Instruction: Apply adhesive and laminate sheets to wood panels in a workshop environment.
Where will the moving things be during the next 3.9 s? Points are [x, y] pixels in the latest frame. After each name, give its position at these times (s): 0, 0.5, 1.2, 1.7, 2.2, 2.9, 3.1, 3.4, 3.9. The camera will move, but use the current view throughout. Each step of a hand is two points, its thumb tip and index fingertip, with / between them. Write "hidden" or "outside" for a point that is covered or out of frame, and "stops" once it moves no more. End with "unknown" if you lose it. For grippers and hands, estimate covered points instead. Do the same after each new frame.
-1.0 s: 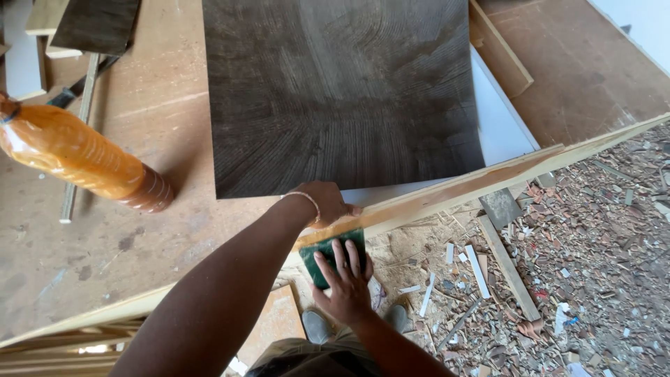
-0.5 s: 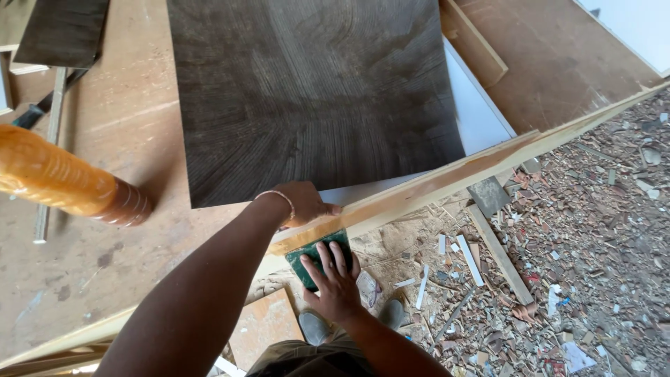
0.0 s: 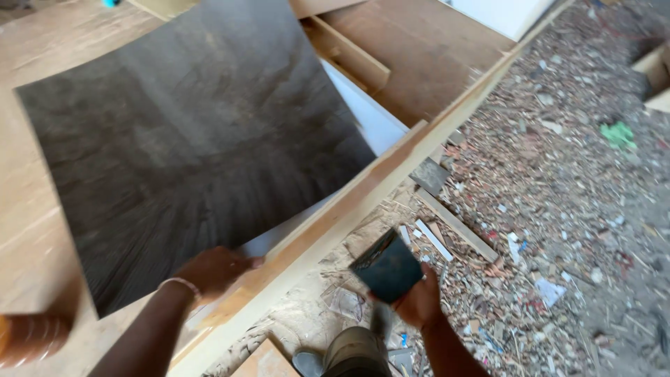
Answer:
dark green glue spreader: [386, 266] [378, 200] [391, 198] [456, 157] [413, 188] [419, 161] [437, 145] [418, 181] [403, 185]
left hand: [257, 267]/[258, 269] [277, 250]/[275, 255] [286, 251]/[279, 257] [280, 252]/[275, 256] [278, 252]/[272, 257] stops
right hand: [413, 262]/[387, 255] [386, 199]/[384, 193] [402, 194]/[399, 189] [462, 161]/[459, 153] [422, 185]/[414, 186] [435, 156]/[427, 160] [455, 146]/[448, 142] [432, 193]/[429, 189] [411, 201]/[395, 188]

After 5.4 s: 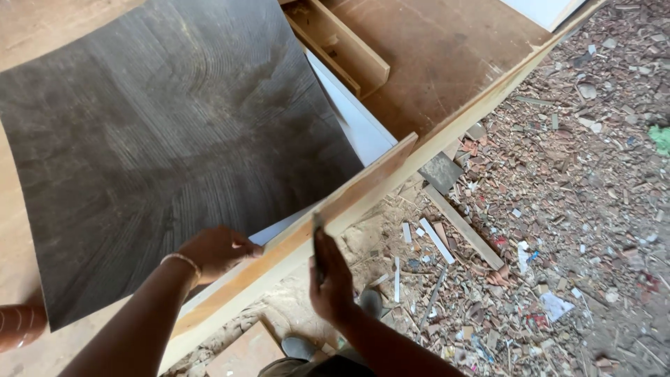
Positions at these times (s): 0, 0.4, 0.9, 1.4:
dark green glue spreader: [318, 249] [376, 197] [278, 302] [237, 333]
left hand: [260, 252]/[261, 255] [213, 279]/[217, 281] [226, 260]/[230, 259] [6, 245]/[50, 249]
right hand: [319, 257]/[324, 230] [362, 214]/[377, 192] [277, 308]/[272, 282] [232, 332]/[214, 308]

